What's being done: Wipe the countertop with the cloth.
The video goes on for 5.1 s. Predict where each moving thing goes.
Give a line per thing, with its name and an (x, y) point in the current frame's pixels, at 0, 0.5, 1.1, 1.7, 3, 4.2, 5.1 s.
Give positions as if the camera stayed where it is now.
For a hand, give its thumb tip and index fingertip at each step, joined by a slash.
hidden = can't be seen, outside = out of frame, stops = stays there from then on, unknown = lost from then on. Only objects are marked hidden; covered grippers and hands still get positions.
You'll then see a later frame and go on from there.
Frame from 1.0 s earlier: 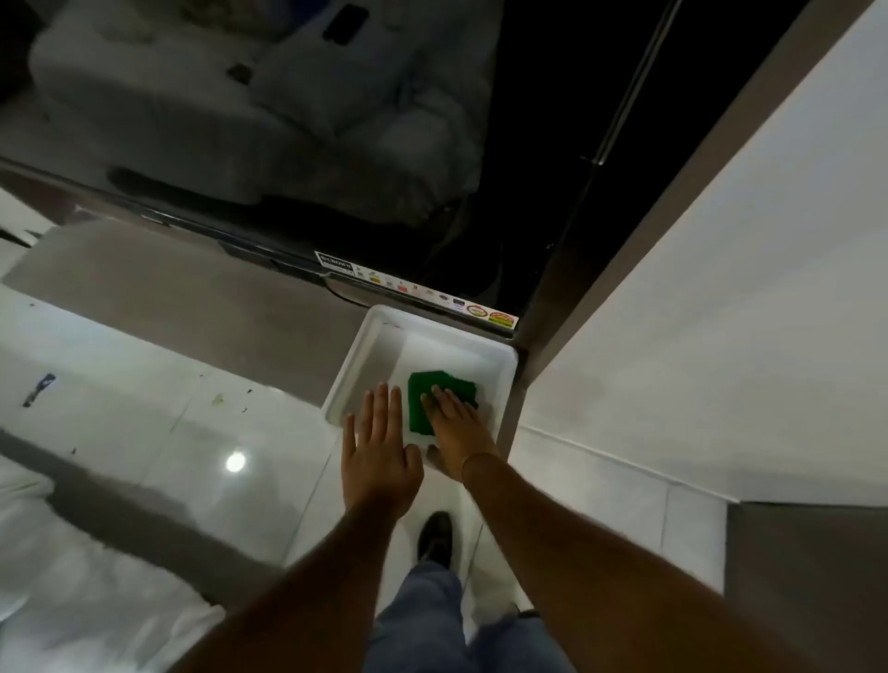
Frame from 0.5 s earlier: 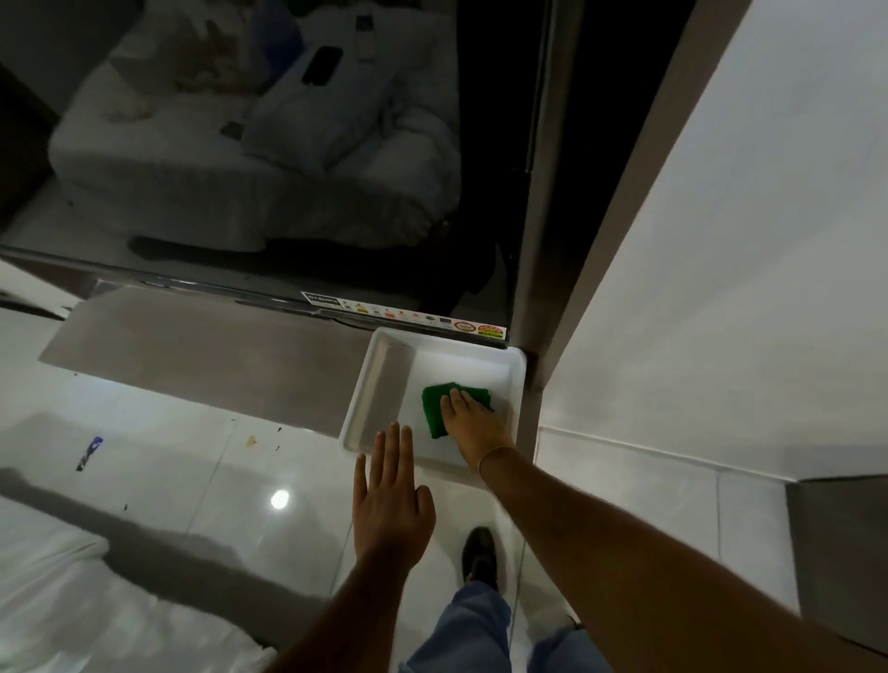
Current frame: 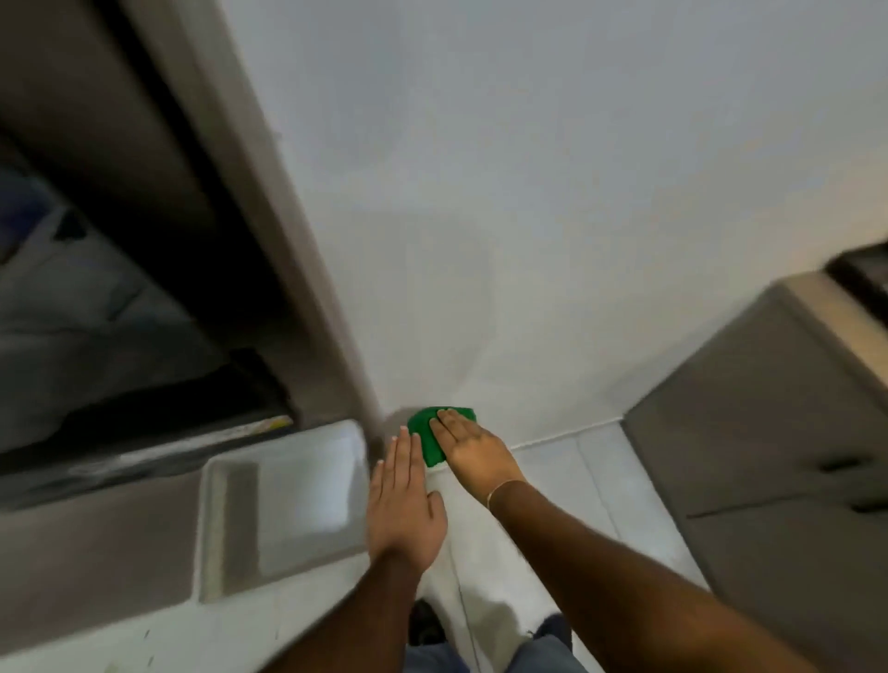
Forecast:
green cloth: (440, 432) (791, 505) outside outside outside outside outside
left hand: (431, 483)/(409, 431) (763, 507)/(746, 445) outside outside outside outside outside
right hand: (456, 449)/(438, 413) (791, 524)/(797, 481) outside outside outside outside outside

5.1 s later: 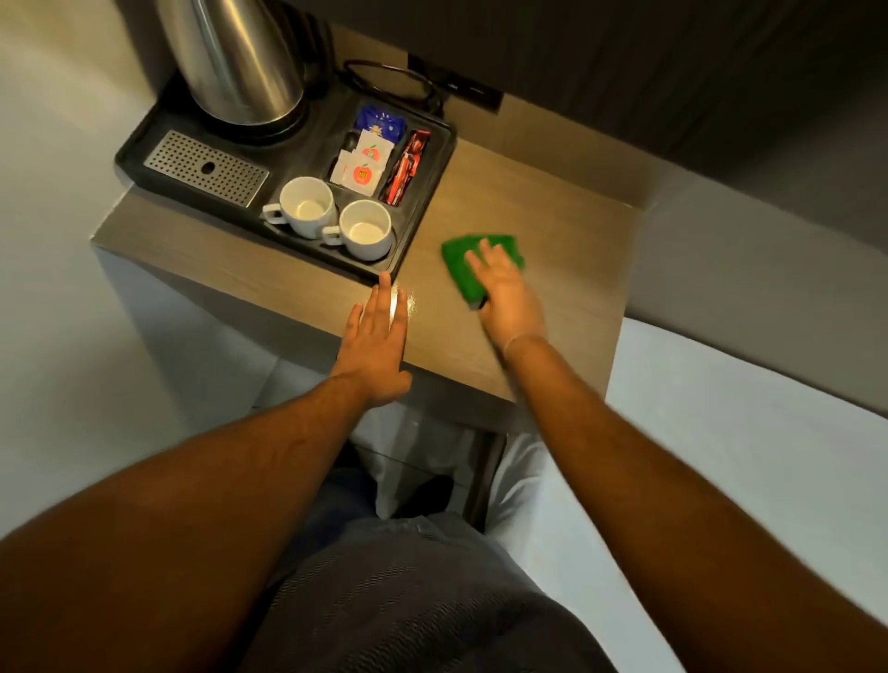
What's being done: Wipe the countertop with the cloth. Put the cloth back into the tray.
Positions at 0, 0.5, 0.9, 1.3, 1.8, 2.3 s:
green cloth: (481, 265) (525, 368) (436, 300) (244, 237) outside outside
left hand: (403, 380)/(396, 290) (410, 370)/(400, 292) (377, 341)/(373, 272) (169, 332)/(113, 260) outside outside
right hand: (484, 302)/(477, 252) (515, 409)/(521, 357) (434, 347)/(430, 285) (263, 291)/(233, 230) (4, 632)/outside outside

